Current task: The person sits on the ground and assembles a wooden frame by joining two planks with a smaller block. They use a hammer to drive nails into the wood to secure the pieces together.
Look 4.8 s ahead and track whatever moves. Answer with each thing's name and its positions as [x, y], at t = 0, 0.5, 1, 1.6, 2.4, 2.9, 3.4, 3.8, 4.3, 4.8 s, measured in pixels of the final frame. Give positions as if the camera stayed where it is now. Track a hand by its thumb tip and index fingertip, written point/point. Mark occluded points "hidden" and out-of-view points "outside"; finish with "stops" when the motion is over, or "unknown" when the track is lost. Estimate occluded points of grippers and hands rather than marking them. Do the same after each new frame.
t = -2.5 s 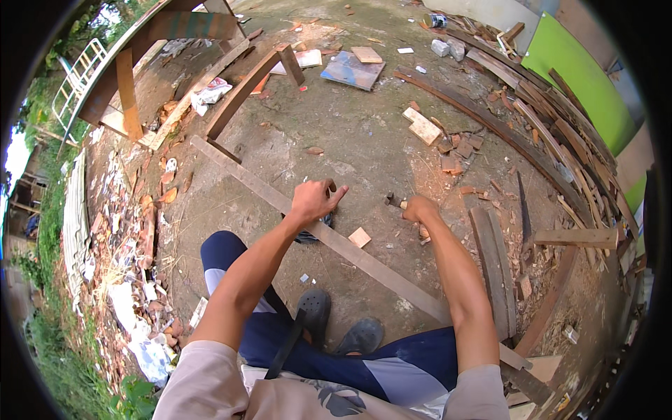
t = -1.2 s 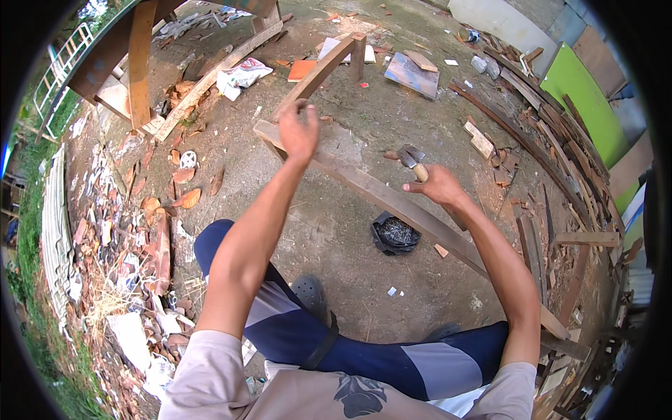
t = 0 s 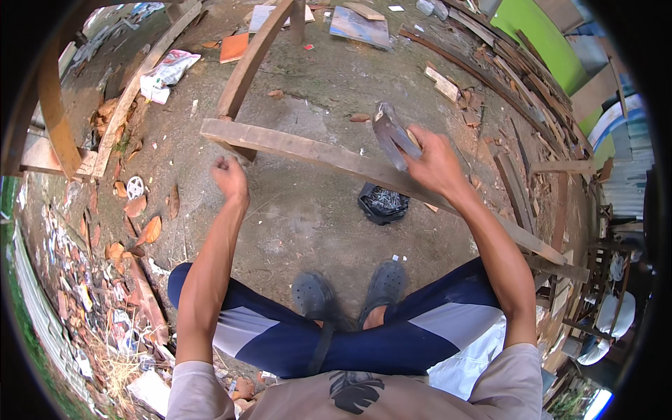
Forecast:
claw hammer with wooden handle: [412, 152] [420, 254] [414, 260] [414, 262] [415, 272] stops
black plastic bag of nails: [383, 203] [383, 200] [326, 208] [324, 207] [322, 207] [321, 207] [324, 207] [321, 208] [322, 213] [320, 213]
left hand: [238, 155]/[226, 155] [363, 193]/[352, 191] [298, 215]/[291, 209] [305, 207]/[305, 197] [305, 208]/[302, 204] [303, 212]/[300, 210] [314, 215]/[308, 208] [330, 225]/[318, 220] [334, 238]/[325, 235] [324, 233]/[318, 236]
right hand: [393, 156]/[402, 147] [413, 263]/[412, 260] [408, 270]/[406, 267] [409, 267]/[406, 263] [408, 274]/[407, 270] [404, 272]/[403, 267] [404, 273]/[401, 268] [406, 277]/[404, 272] stops

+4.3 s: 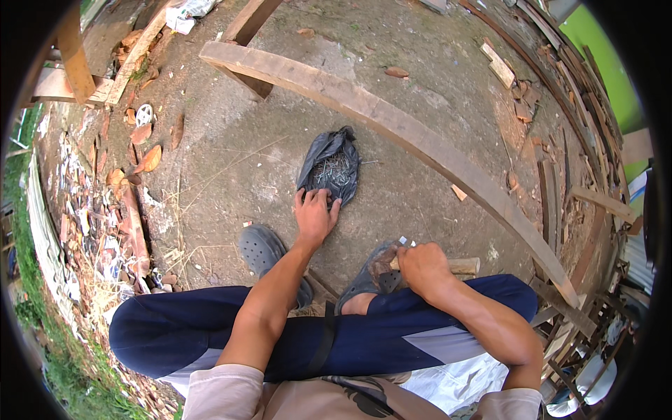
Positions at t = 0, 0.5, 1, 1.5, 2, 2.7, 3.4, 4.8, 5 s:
claw hammer with wooden handle: [420, 265] [421, 264] [421, 263] [422, 263] [418, 248] [334, 138] [278, 77] [352, 98] [353, 96]
long wooden plank: [414, 134] [414, 134] [414, 134] [414, 134] [414, 134] [414, 134] [414, 134] [406, 115] [405, 122]
small metal nail: hidden hidden hidden hidden hidden [301, 144] [220, 68] [225, 62] [224, 60]
left hand: [338, 200]/[329, 194] [329, 192]/[323, 194] [331, 171]/[324, 165] [330, 164]/[326, 161] [322, 168]/[319, 166] [297, 143]/[291, 144] [221, 69]/[225, 65] [229, 66]/[224, 59] [225, 63]/[222, 55]
right hand: [409, 265]/[408, 260] [409, 264]/[409, 260] [409, 262]/[409, 259] [410, 262]/[409, 257] [405, 248]/[405, 244] [302, 147]/[313, 129] [251, 74]/[269, 73] [326, 86]/[339, 84] [325, 85]/[339, 87]

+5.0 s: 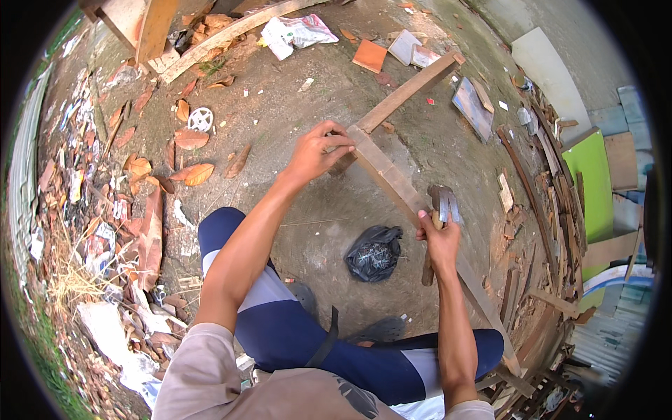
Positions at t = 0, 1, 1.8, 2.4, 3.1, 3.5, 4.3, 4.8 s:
claw hammer with wooden handle: [436, 229] [403, 176] [400, 174] [400, 174] [426, 164] [401, 146] [394, 152] [400, 149]
long wooden plank: [430, 229] [417, 232] [411, 232] [411, 229] [412, 215] stops
small metal nail: [352, 145] [350, 126] [358, 133] stops
left hand: [351, 148]/[352, 139] [348, 124]/[346, 122] [357, 136]/[352, 133] [357, 137]/[355, 130] [359, 137]/[356, 129] [358, 138]/[356, 131] stops
right hand: [422, 213]/[426, 215] [382, 169]/[397, 171] [380, 167]/[395, 170] [380, 166]/[395, 171] [406, 143]/[415, 150] [382, 135]/[392, 135] [379, 142]/[387, 138] [384, 139]/[391, 139]

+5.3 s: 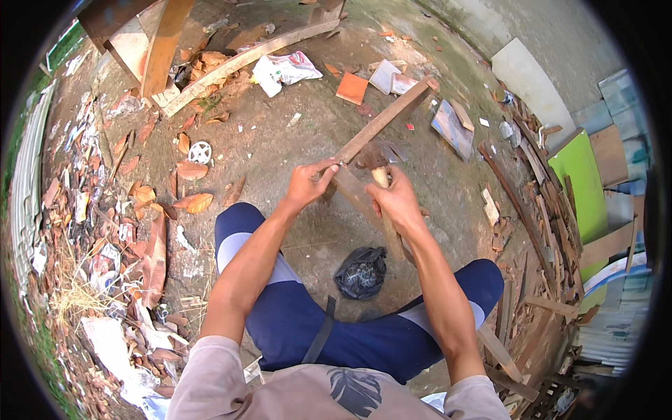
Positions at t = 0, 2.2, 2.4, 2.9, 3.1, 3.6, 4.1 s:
claw hammer with wooden handle: [384, 192] [366, 202] [366, 196] [376, 173] [378, 177] [369, 184] [388, 205]
left hand: [332, 166]/[332, 160] [332, 158]/[339, 159] [333, 153]/[340, 154] [333, 151]/[340, 156] [333, 153]/[340, 155] [336, 153]/[342, 158] [320, 148]/[338, 161]
right hand: [366, 181]/[373, 177] [354, 185]/[357, 191] [357, 177]/[362, 179] [360, 165]/[372, 161] [357, 165]/[367, 161] [357, 176]/[366, 168] [373, 192]/[384, 190]

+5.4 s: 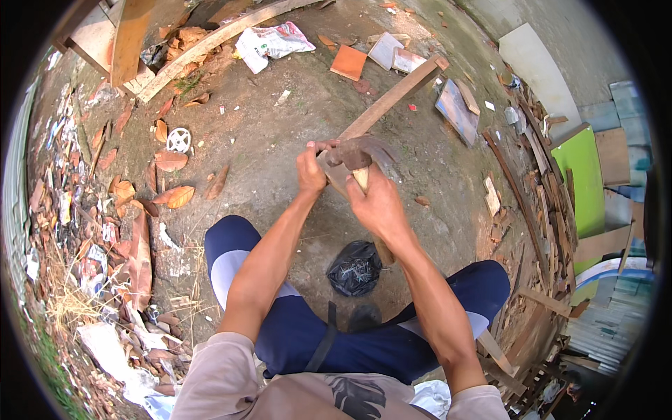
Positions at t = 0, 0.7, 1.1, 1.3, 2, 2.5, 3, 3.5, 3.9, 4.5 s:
claw hammer with wooden handle: [365, 189] [363, 200] [394, 179] [367, 179] [368, 184] [396, 167] [392, 177] [379, 174] [379, 171] [380, 190]
left hand: [307, 141]/[331, 153] [306, 142]/[328, 154] [307, 141]/[329, 154] [306, 141]/[326, 154] [310, 138]/[332, 151] [306, 141]/[329, 154] [309, 140]/[332, 153] [309, 142]/[332, 154] [308, 140]/[331, 153] [321, 134]/[337, 138]
right hand: [351, 174]/[362, 167] [346, 179]/[348, 182] [368, 167]/[378, 160] [351, 172]/[365, 166] [357, 178]/[366, 169] [374, 157]/[382, 147] [366, 177]/[374, 162] [370, 174]/[380, 162] [367, 177]/[378, 163] [366, 183]/[374, 172]

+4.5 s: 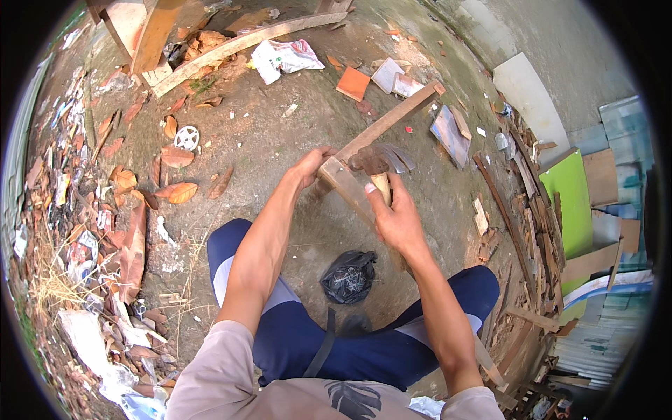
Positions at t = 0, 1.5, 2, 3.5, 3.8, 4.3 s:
claw hammer with wooden handle: [384, 195] [390, 175] [369, 191] [376, 202] [393, 193] [388, 179]
left hand: [330, 146]/[344, 152] [335, 154]/[340, 154] [336, 153]/[342, 155] [322, 152]/[336, 165] stops
right hand: [373, 186]/[379, 180] [372, 163]/[378, 160] [370, 171]/[376, 172] [358, 211]/[381, 203] [374, 184]/[383, 184] [367, 172]/[378, 169]

